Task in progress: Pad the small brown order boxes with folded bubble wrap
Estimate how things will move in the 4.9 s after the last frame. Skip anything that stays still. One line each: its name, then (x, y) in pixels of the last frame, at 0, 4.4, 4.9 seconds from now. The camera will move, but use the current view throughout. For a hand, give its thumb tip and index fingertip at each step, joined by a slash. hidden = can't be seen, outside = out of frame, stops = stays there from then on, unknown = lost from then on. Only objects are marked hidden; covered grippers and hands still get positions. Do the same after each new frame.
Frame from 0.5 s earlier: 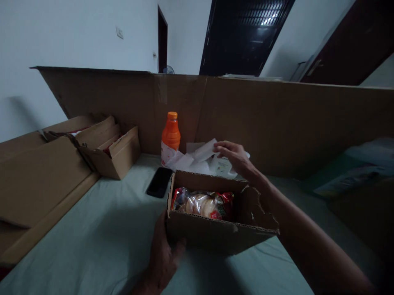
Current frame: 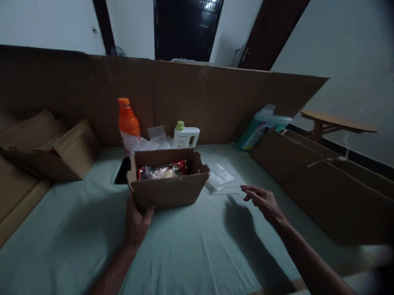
small brown box with clear noodle packet: (167, 180) (161, 198) (171, 167)
left hand: (152, 201)/(138, 187) (122, 219)/(127, 210) unknown
right hand: (243, 188)/(240, 189) (197, 217)/(190, 201) (200, 184)/(196, 172)

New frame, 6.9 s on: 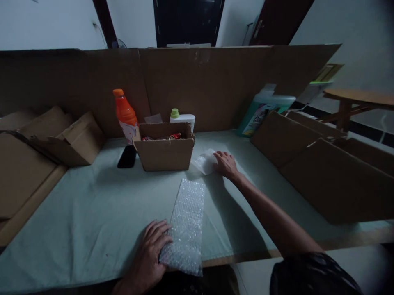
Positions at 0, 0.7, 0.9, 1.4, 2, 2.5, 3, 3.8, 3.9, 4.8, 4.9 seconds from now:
small bubble wrap sheet: (206, 162) (219, 178) (219, 178) (221, 170) (183, 201) (186, 205) (187, 209) (189, 207) (187, 210) (181, 213) (182, 207)
long bubble wrap sheet: (186, 225) (182, 222) (182, 229) (186, 221) (178, 248) (175, 255) (180, 246) (186, 228) (184, 229) (179, 216) (180, 207)
left hand: (157, 257)/(172, 245) (155, 256)/(169, 250) (158, 252)/(170, 245) (163, 250)/(176, 245) (165, 254)/(175, 250) (166, 253)/(175, 249) (171, 251)/(181, 249) (177, 241)/(185, 224) (175, 238)/(184, 224) (172, 221)/(170, 208) (170, 225)/(164, 209)
right hand: (212, 161)/(212, 159) (251, 213)/(250, 211) (245, 200)/(237, 181) (234, 171)/(233, 172) (187, 229)/(185, 235) (183, 235)/(185, 243) (191, 254)/(184, 233) (194, 236)/(186, 229) (195, 237)/(188, 226) (191, 229)/(183, 220) (190, 220)/(185, 211)

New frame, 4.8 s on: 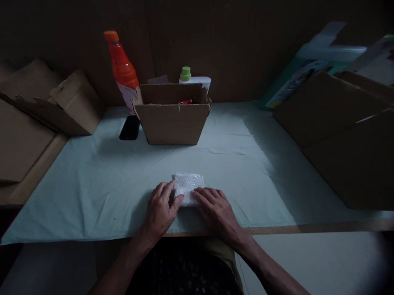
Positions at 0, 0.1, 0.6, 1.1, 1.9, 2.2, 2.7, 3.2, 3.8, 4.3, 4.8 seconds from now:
small brown box with clear noodle packet: (173, 115) (173, 115) (173, 115) (173, 115) (176, 115) (174, 114) (172, 113) (173, 111) (177, 117) (167, 161) (152, 165)
small bubble wrap sheet: (188, 188) (190, 182) (190, 202) (190, 202) (196, 131) (198, 112) (192, 121) hidden hidden (194, 172) (194, 172)
long bubble wrap sheet: (188, 192) (190, 182) (190, 202) (190, 202) (196, 131) (198, 112) (192, 121) hidden hidden (194, 172) (194, 172)
left hand: (179, 195)/(177, 182) (177, 199)/(171, 183) (188, 210)/(178, 178) (186, 205)/(181, 176) (155, 124)/(164, 123) (156, 124)/(165, 123) (154, 131)/(165, 127) (155, 125)/(165, 120) (162, 133)/(153, 117) (138, 183)/(134, 170) (128, 197)/(125, 185)
right hand: (199, 204)/(191, 195) (199, 195)/(194, 187) (192, 215)/(186, 186) (194, 197)/(188, 183) unknown

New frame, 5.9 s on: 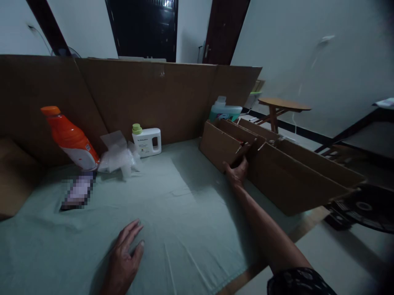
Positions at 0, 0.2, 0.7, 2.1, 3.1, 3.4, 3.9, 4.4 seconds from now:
small brown box with red packet: (15, 179) (15, 179) (15, 179) (15, 179) (8, 170) (6, 174) outside outside
left hand: (140, 238)/(143, 227) (140, 239)/(144, 228) (141, 239)/(145, 227) (144, 242)/(149, 226) outside outside unknown
right hand: (224, 161)/(242, 153) (222, 170)/(230, 163) (191, 144)/(197, 133) (191, 184)/(191, 183) (104, 219)/(98, 215) (104, 219)/(98, 215) (103, 219)/(99, 214) outside

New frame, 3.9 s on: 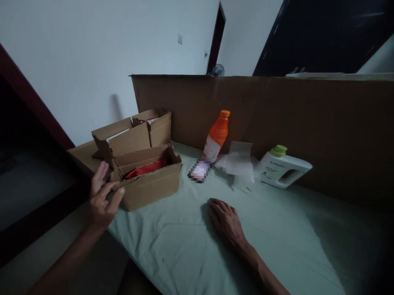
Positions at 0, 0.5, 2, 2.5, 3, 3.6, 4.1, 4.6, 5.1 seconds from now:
small brown box with red packet: (148, 177) (146, 183) (260, 235) (254, 223) (248, 217) stops
bubble wrap sheet: (241, 168) (241, 168) (247, 172) (295, 197) outside outside outside outside outside
left hand: (124, 188)/(123, 180) (126, 212)/(123, 200) (209, 236)/(206, 205) (210, 228)/(208, 222) (229, 287)/(232, 254) outside outside outside outside
right hand: (213, 211)/(209, 205) (168, 200)/(171, 184) (245, 172)/(241, 172) (330, 245)/(316, 238) outside outside outside outside outside

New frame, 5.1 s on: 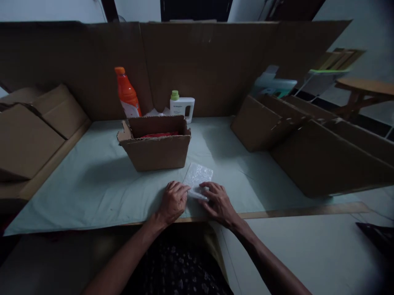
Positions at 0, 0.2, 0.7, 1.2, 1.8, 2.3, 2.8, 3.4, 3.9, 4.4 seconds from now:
small brown box with red packet: (157, 144) (157, 144) (157, 144) (157, 144) (157, 144) (157, 144) (157, 144) (157, 144) (157, 144) (171, 147)
bubble wrap sheet: (198, 180) (196, 186) (195, 186) (193, 192) (177, 198) (183, 211) (201, 203) (207, 203) (176, 167) (152, 138)
left hand: (185, 191)/(193, 188) (184, 194)/(190, 186) (186, 200)/(190, 190) (183, 195)/(184, 187) (180, 201)/(180, 196) (183, 218)/(183, 213) (179, 204)/(181, 197) (148, 185)/(146, 174) (132, 150)/(114, 130) (139, 162)/(138, 153)
right hand: (200, 199)/(199, 197) (201, 206)/(201, 200) (201, 205)/(196, 198) (199, 207)/(196, 197) (187, 203)/(185, 200) (186, 209)/(185, 204) (211, 195)/(208, 198) (214, 198)/(209, 197) unknown

